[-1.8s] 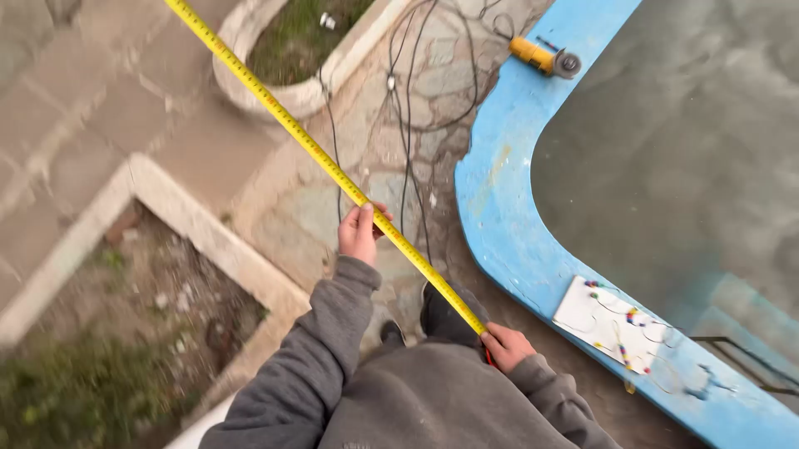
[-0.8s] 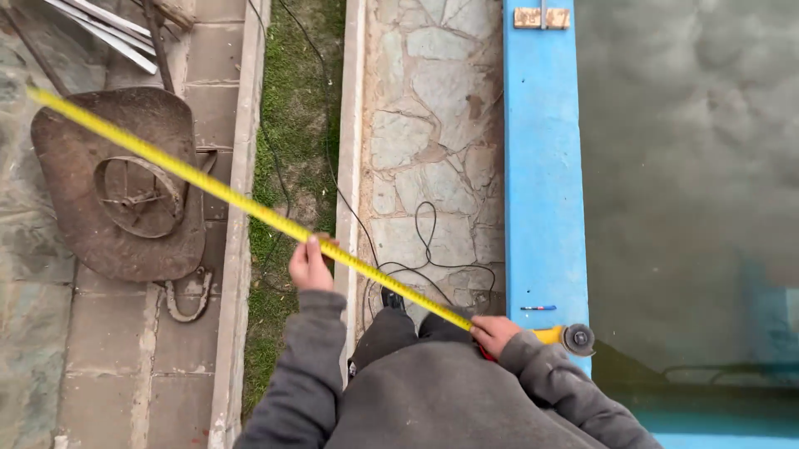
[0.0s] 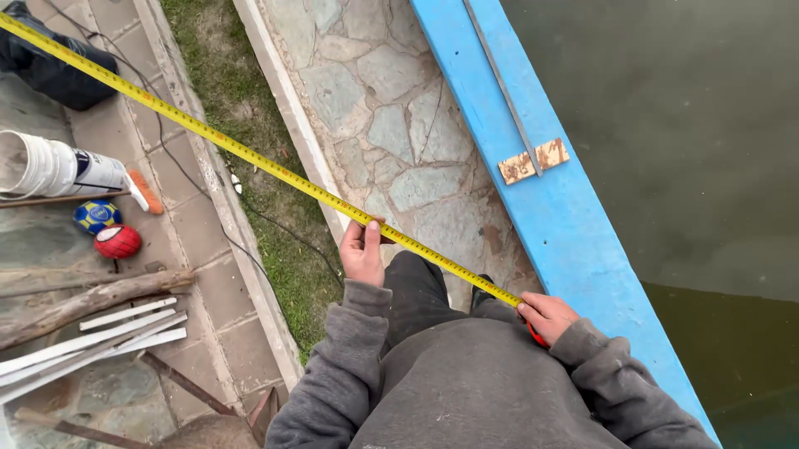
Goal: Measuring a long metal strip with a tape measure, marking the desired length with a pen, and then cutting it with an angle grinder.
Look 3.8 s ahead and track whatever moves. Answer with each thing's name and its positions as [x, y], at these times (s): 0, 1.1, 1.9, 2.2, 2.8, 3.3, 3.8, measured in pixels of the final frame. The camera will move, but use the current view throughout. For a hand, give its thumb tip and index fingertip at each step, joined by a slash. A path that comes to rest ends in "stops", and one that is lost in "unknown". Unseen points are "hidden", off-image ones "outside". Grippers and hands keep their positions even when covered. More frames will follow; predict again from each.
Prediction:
yellow tape measure with red case: [534, 331] outside [299, 50] [235, 39] [267, 100] [320, 106] [451, 98]
long gray metal strip: [502, 85] [502, 85] [450, 97] [433, 72] [465, 121] [488, 144] [499, 245]
left hand: [370, 222]/[378, 219] outside outside outside [445, 13]/[451, 6] [486, 101]/[500, 97] [457, 97]/[465, 99]
right hand: [520, 305]/[523, 315] outside [318, 57]/[307, 56] [262, 56]/[250, 51] [270, 101]/[269, 98] [331, 123]/[329, 114] [454, 114]/[456, 110]

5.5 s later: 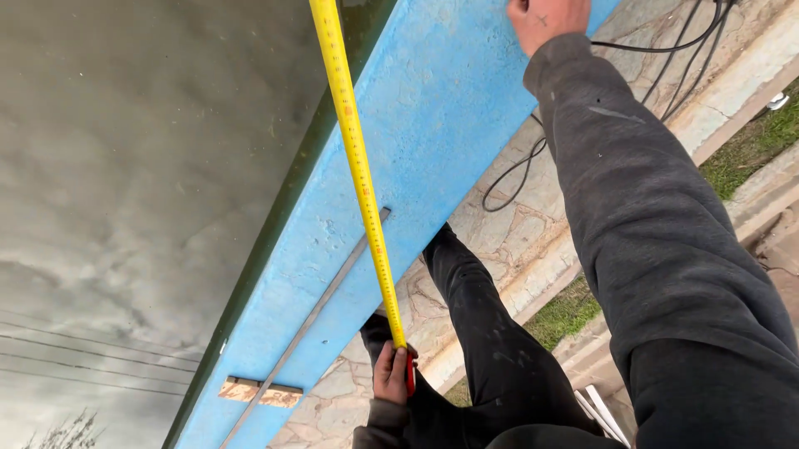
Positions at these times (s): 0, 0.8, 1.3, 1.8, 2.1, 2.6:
yellow tape measure with red case: [408, 370] [421, 411] [532, 319] [599, 302] [551, 341] [536, 358]
black, red and blue marker pen: hidden [437, 390] [523, 265] [611, 239] [553, 276] [527, 273]
small blue marker cap: hidden [436, 382] [516, 242] [609, 206] [541, 254] [522, 255]
left hand: [402, 352]/[410, 355] [421, 405]/[431, 403] [539, 317]/[541, 319] [613, 289]/[621, 295] [565, 313]/[580, 320] [547, 327]/[559, 333]
right hand: [496, 11]/[508, 8] [434, 394]/[433, 390] [520, 243]/[503, 253] [620, 210]/[588, 227] [555, 247]/[538, 265] [532, 252]/[520, 265]

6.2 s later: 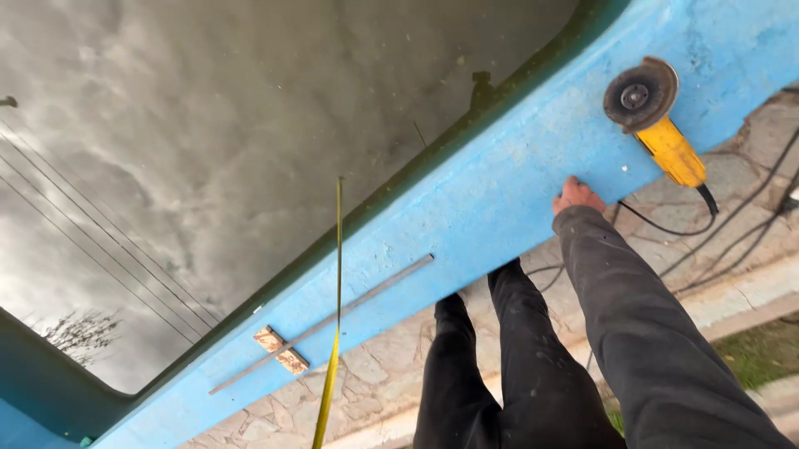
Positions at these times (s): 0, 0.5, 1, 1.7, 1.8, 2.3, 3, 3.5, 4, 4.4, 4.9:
yellow tape measure with red case: hidden hidden outside outside outside [247, 413] [248, 407] [252, 387] [252, 377] [257, 367] [262, 364]
black, red and blue marker pen: hidden hidden outside outside [245, 439] [242, 398] [244, 393] [243, 375] [248, 361] [250, 354] [255, 352]
right hand: [559, 199]/[570, 187] [526, 210]/[556, 193] [423, 318]/[411, 311] [378, 317]/[376, 319] [376, 315]/[373, 317] [373, 311]/[371, 313] [365, 313]/[364, 316] [335, 332]/[339, 334] [293, 365]/[291, 357] [284, 372]/[275, 359] [289, 368]/[278, 352]

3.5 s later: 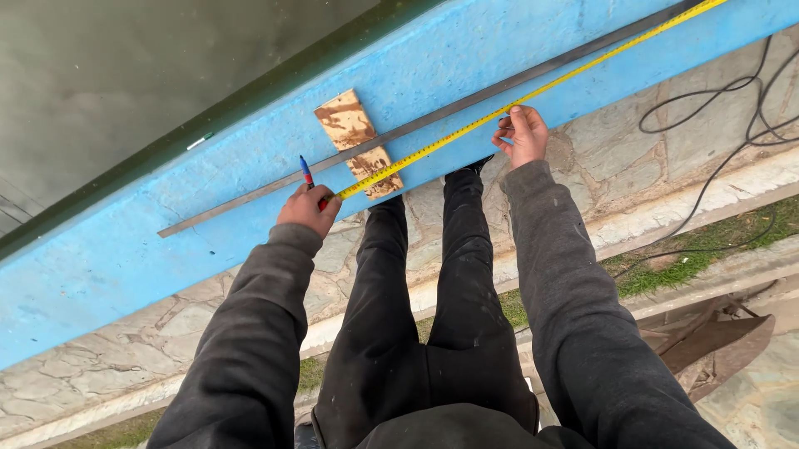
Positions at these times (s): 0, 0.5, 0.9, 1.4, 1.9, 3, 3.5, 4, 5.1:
yellow tape measure with red case: [327, 202] [324, 184] [326, 170] [330, 170] [329, 170] [236, 209] [186, 230] [168, 242] [153, 243]
black, red and blue marker pen: [308, 178] [308, 158] [309, 148] [312, 148] [312, 147] [219, 187] [169, 208] [144, 223] [127, 223]
left hand: [337, 201]/[329, 199] [334, 183]/[328, 184] [333, 172]/[326, 172] [336, 170]/[329, 169] [335, 170]/[328, 168] [252, 207]/[242, 203] [202, 232]/[197, 229] [178, 240]/[171, 236] [168, 243]/[153, 236]
right hand: [514, 106]/[511, 113] [430, 158]/[433, 141] [389, 180]/[379, 152] [390, 176]/[377, 144] [391, 175]/[377, 145] [390, 178]/[373, 143] [384, 184]/[367, 146] [371, 186]/[364, 146] [375, 188]/[368, 143]

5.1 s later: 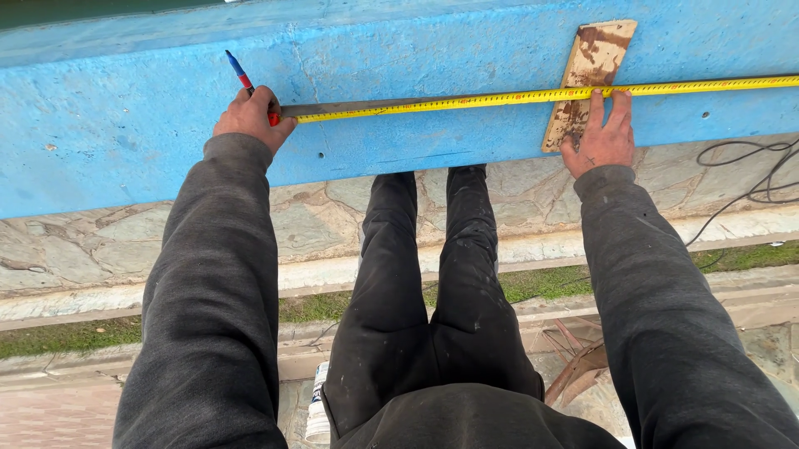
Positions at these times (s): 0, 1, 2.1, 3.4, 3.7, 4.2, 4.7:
yellow tape measure with red case: [275, 118] [276, 117] [276, 134] [269, 169] [264, 181] [259, 189] [262, 195]
long gray metal strip: [506, 94] [506, 94] [506, 94] [506, 94] [326, 153] [327, 156] [343, 161]
black, red and blue marker pen: [245, 79] [247, 87] [249, 100] [241, 148] [234, 151] [193, 158] [238, 116]
left hand: [294, 125]/[269, 109] [290, 122]/[277, 108] [288, 138]/[280, 123] [279, 169]/[270, 150] [275, 172]/[258, 151] [239, 168]/[218, 160] [272, 143]/[270, 127]
right hand: [567, 140]/[600, 88] [564, 131]/[601, 90] [570, 130]/[593, 104] [292, 167]/[280, 156] [292, 168]/[281, 158] [293, 173]/[282, 161] [294, 181]/[292, 169]

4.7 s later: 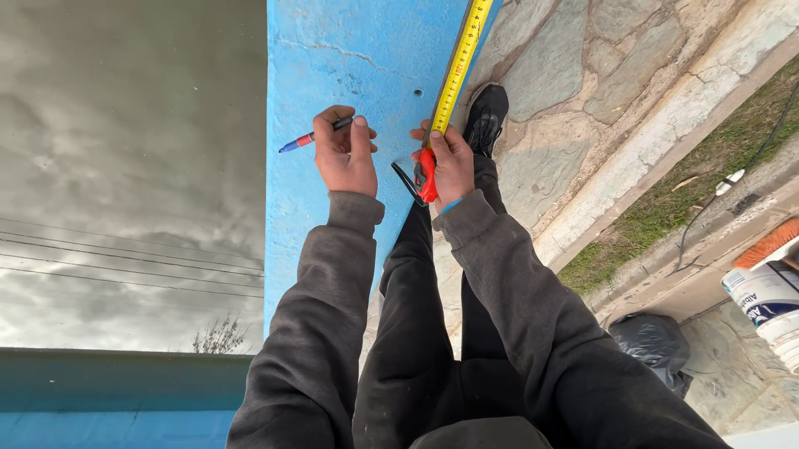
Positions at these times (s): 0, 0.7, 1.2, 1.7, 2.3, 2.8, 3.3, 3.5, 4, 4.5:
yellow tape measure with red case: [426, 175] [446, 177] [427, 200] [412, 179] [430, 176] [432, 180] [431, 187] [428, 186] [424, 178] [418, 188]
long gray metal strip: [454, 56] [500, 33] outside [463, 7] [464, 46] [463, 65] [459, 67] [457, 70] [456, 79] [474, 33]
black, red and blue marker pen: [318, 133] [458, 47] outside outside [460, 14] [462, 18] [456, 22] [456, 21] [464, 23] [424, 34]
left hand: [362, 122]/[351, 112] [452, 56]/[450, 19] outside outside [469, 16]/outside [471, 31]/[492, 3] [459, 25]/[484, 8] [458, 25]/[483, 8] [468, 32]/[490, 0] [454, 56]/[458, 35]
right hand: [436, 132]/[424, 124] [456, 136]/[442, 129] [431, 159]/[415, 154] [420, 140]/[406, 132] [426, 148]/[417, 135] [428, 159]/[421, 137] [422, 166]/[417, 141] [421, 164]/[409, 151] [420, 163]/[406, 162] [416, 166]/[408, 164]

